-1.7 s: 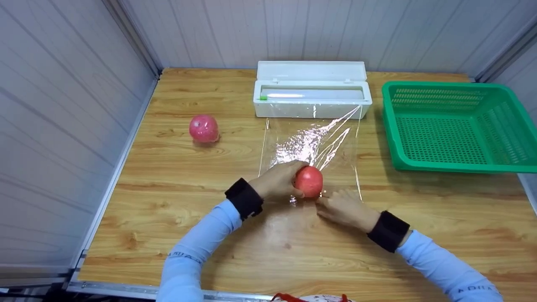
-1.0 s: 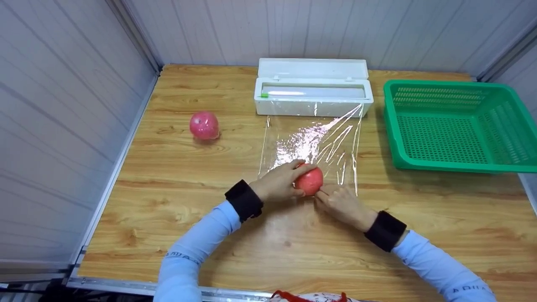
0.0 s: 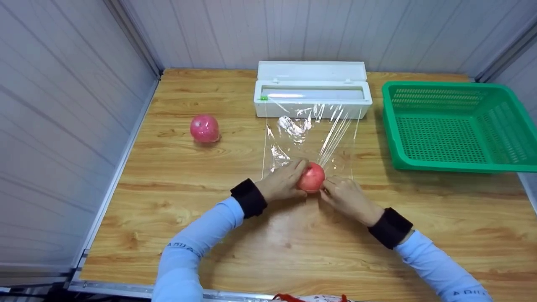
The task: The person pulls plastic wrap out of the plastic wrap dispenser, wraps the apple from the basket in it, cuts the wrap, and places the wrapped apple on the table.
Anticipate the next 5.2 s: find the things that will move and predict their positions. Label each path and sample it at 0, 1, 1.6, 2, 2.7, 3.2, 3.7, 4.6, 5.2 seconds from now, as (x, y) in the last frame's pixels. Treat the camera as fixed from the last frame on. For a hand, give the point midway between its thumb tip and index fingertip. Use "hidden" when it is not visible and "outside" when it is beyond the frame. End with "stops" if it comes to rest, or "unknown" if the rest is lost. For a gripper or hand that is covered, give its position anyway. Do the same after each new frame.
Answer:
red apple: (310, 178) (309, 159) (308, 153) (310, 151) (306, 147) (306, 141) (308, 136) (307, 127) (309, 120)
clear plastic wrap sheet: (310, 149) (311, 139) (311, 138) (311, 139) (312, 132) (312, 129) (314, 129) (311, 124) (310, 119)
left hand: (306, 179) (306, 149) (295, 147) (269, 158) (294, 142) (303, 140) (302, 131) (303, 126) (304, 119)
right hand: (319, 188) (310, 166) (308, 156) (308, 151) (305, 145) (305, 140) (310, 141) (306, 126) (308, 120)

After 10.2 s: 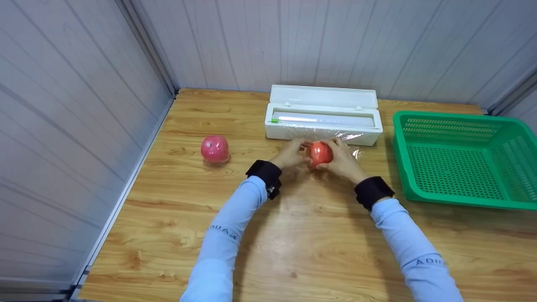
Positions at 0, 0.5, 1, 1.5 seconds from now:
left hand: (309, 151) (307, 147) (298, 145) unknown

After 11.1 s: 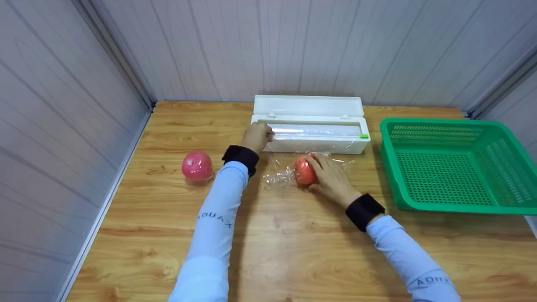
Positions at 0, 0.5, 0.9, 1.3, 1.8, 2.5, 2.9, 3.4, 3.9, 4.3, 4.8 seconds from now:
red apple: hidden (305, 174) (305, 180) (306, 187) (307, 192) (306, 193) (304, 190) (303, 185) (302, 180) (301, 175) (301, 175)
clear plastic wrap sheet: hidden (307, 172) (307, 173) (304, 181) (307, 188) (306, 188) (307, 187) (305, 184) (304, 181) (301, 176) (301, 176)

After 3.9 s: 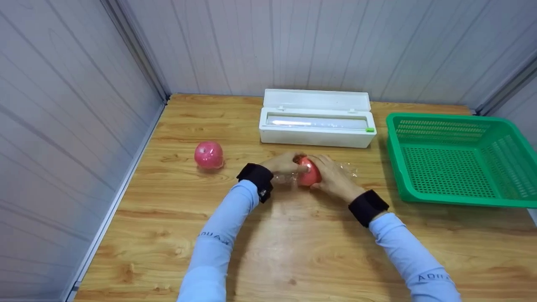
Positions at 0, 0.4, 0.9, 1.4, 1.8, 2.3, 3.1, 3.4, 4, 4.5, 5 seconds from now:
red apple: (309, 171) (308, 166) (308, 166) (311, 172) (310, 175) (311, 179) (311, 174) (311, 174) (318, 174) (319, 180) (325, 181)
left hand: (305, 160) (304, 166) (303, 170) (304, 174) (305, 177) (308, 179) (308, 171) (307, 170) (297, 157) (304, 156) (298, 145)
right hand: (306, 170) (304, 166) (304, 165) (308, 169) (306, 170) (307, 170) (310, 173) (310, 172) (315, 173) (316, 179) (322, 179)

